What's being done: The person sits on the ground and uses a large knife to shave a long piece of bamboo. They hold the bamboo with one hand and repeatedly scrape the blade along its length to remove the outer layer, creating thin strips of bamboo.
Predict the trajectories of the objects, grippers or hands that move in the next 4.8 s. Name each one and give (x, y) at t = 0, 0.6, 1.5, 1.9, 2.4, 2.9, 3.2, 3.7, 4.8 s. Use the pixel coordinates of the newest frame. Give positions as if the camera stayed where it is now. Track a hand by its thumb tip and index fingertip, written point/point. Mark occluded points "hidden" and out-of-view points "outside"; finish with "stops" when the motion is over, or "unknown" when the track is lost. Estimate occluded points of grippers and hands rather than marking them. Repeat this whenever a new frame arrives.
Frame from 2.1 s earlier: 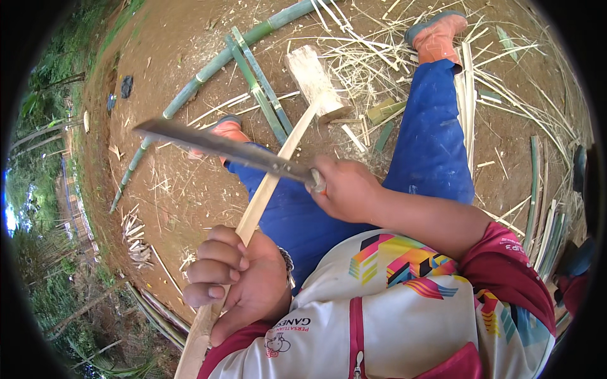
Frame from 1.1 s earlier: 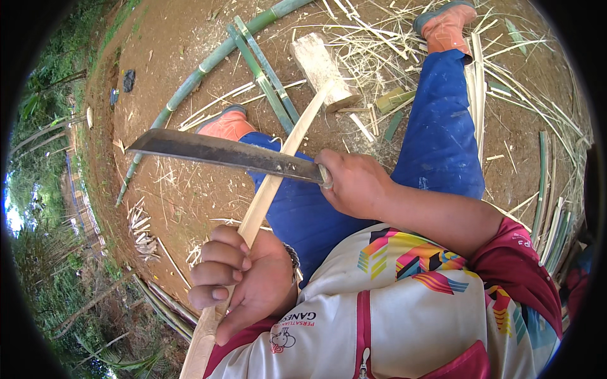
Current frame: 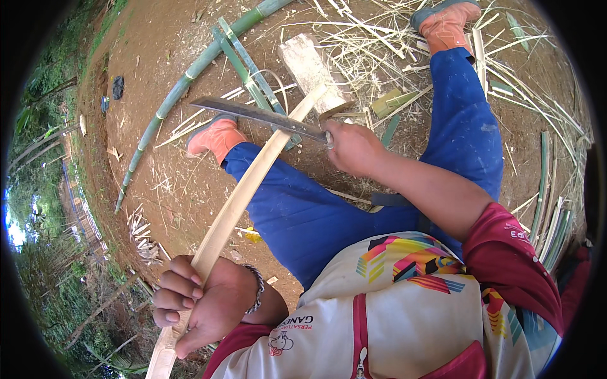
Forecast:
machete with orange handle: (280, 122) (307, 104) (327, 96) (332, 98) (319, 100) (234, 215) (252, 187) (267, 157) (312, 99)
long pale bamboo strip: (251, 180) (254, 170) (254, 164) (253, 164) (248, 188) (257, 214) (256, 216) (252, 195) (246, 168)
left hand: (178, 360)/(175, 318) (171, 359)/(167, 314) (159, 353)/(158, 309) (160, 354)/(158, 310) (181, 360)/(180, 319) (208, 372)/(215, 332) (207, 373)/(216, 332) (190, 366)/(198, 326) (155, 347)/(162, 310)
right hand: (336, 149)/(332, 134) (354, 133)/(352, 123) (358, 127)/(360, 120) (364, 129)/(365, 121) (355, 137)/(358, 128) (314, 224)/(312, 205) (324, 206)/(323, 189) (333, 174)/(330, 162) (358, 127)/(355, 117)

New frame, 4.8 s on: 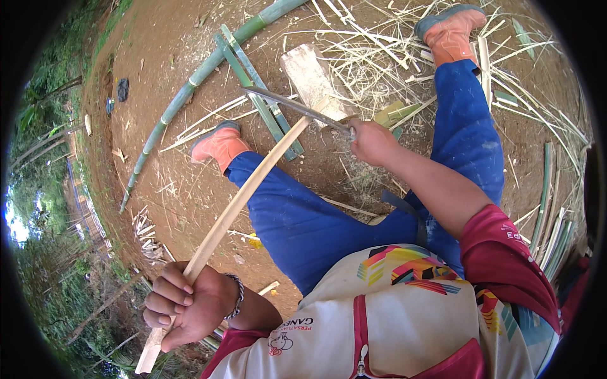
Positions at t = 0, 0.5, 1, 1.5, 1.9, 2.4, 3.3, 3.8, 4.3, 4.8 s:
machete with orange handle: (313, 114) (315, 112) (338, 106) (331, 111) (260, 199) (260, 204) (290, 156) (320, 124) (321, 117) (339, 110)
long pale bamboo strip: (247, 190) (246, 190) (244, 193) (241, 214) (240, 252) (251, 253) (250, 213) (249, 205) stops
left hand: (163, 353)/(171, 322) (162, 350)/(169, 319) (162, 352)/(169, 319) (174, 357)/(185, 325) (197, 369)/(209, 337) (215, 377)/(225, 342) (185, 364)/(198, 333) (174, 361)/(188, 330) (170, 358)/(184, 328) (169, 354)/(182, 324)
right hand: (359, 143)/(356, 132) (359, 140)/(356, 127) (375, 135)/(375, 127) (363, 144)/(365, 135) (329, 220)/(326, 201) (331, 221)/(328, 205) (350, 176)/(344, 159) (366, 155)/(366, 144) (369, 145)/(369, 136) (376, 139)/(377, 131)

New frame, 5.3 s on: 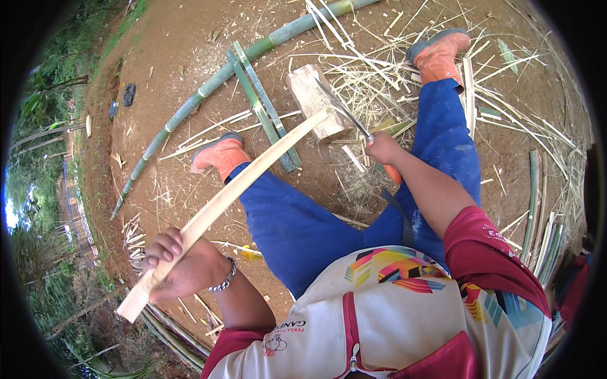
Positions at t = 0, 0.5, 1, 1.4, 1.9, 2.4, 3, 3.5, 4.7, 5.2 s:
machete with orange handle: (353, 119) (312, 146) (322, 125) (323, 124) (332, 118) (347, 120) (368, 133) (362, 146) (309, 127) (309, 125)
long pale bamboo strip: (239, 186) (249, 222) (272, 220) (273, 201) (275, 191) (271, 197) (226, 217) (239, 192) (253, 215) (254, 213)
left hand: (151, 309)/(156, 266) (199, 338)/(199, 295) (230, 360)/(231, 317) (220, 363)/(220, 316) (213, 361)/(215, 316) (213, 360)/(212, 311) (223, 234)/(216, 197) (258, 177)/(263, 164) (256, 205)/(257, 189) (256, 205)/(257, 188)
right hand: (368, 150)/(372, 147) (350, 177)/(351, 166) (358, 154)/(357, 143) (356, 149)/(354, 138) (358, 146)/(359, 138) (357, 147)/(361, 145) (367, 165)/(369, 166) (360, 180)/(363, 181) (345, 147)/(346, 141) (346, 146)/(346, 140)

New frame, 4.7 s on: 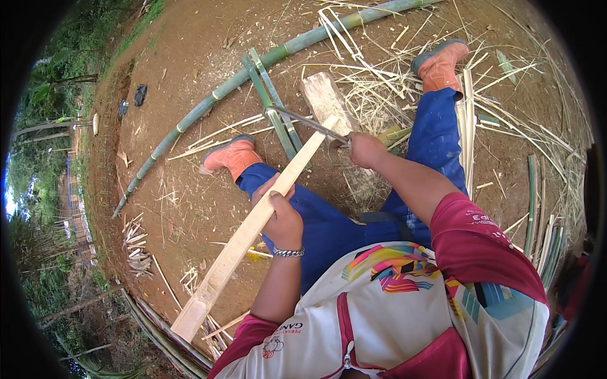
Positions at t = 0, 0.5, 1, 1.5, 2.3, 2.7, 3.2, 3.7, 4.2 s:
machete with orange handle: (322, 130) (321, 129) (318, 132) (318, 133) (322, 129) (322, 128) (322, 131) (321, 128) (336, 123)

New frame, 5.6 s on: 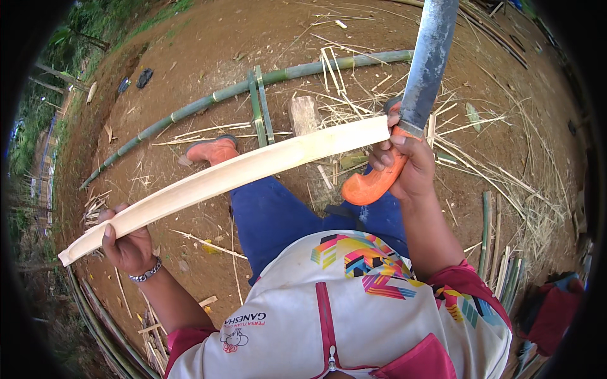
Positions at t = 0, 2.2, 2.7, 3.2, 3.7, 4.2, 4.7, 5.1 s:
machete with orange handle: (421, 90) (330, 130) (332, 133) (329, 134) (368, 110) (378, 124) (367, 130) (359, 127)
long pale bamboo strip: (213, 181) (149, 205) (154, 204) (107, 184) (212, 183) (248, 226) (225, 206) (185, 174)
left hand: (106, 233)/(106, 213) (174, 205)/(184, 195) (184, 205)/(192, 195) (108, 189)/(133, 171) (225, 152)/(228, 168) (269, 207)/(264, 221) (238, 209)/(240, 196) (163, 226)/(124, 219)
right hand: (397, 139)/(391, 118) (335, 179)/(337, 168) (335, 181)/(339, 172) (331, 182)/(337, 174) (352, 140)/(351, 141) (365, 140)/(361, 147) (355, 145)/(354, 148) (346, 138)/(346, 143)

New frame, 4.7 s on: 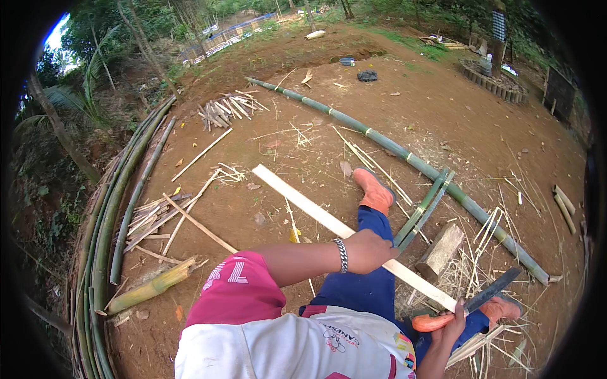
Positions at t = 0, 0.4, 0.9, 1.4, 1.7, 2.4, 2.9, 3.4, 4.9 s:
machete with orange handle: (477, 300) (478, 296) (449, 287) (439, 257) (432, 244) (429, 247) (427, 247) (428, 248) (425, 252)
long pale bamboo strip: (365, 244) (366, 193) (406, 215) (434, 217) (443, 227) (440, 235) stops
left hand: (378, 260)/(387, 255) (371, 231)/(334, 178) (396, 190)/(406, 208) (431, 200)/(431, 216) (438, 206)/(437, 222) (442, 213)/(439, 227) stops
right hand: (462, 302)/(459, 302) (466, 294)/(462, 296) (428, 296)/(431, 300) (429, 280)/(434, 278) (428, 274)/(431, 271) (427, 277)/(432, 272) (429, 274)/(431, 271) (427, 279)/(431, 274) (427, 283)/(429, 279)

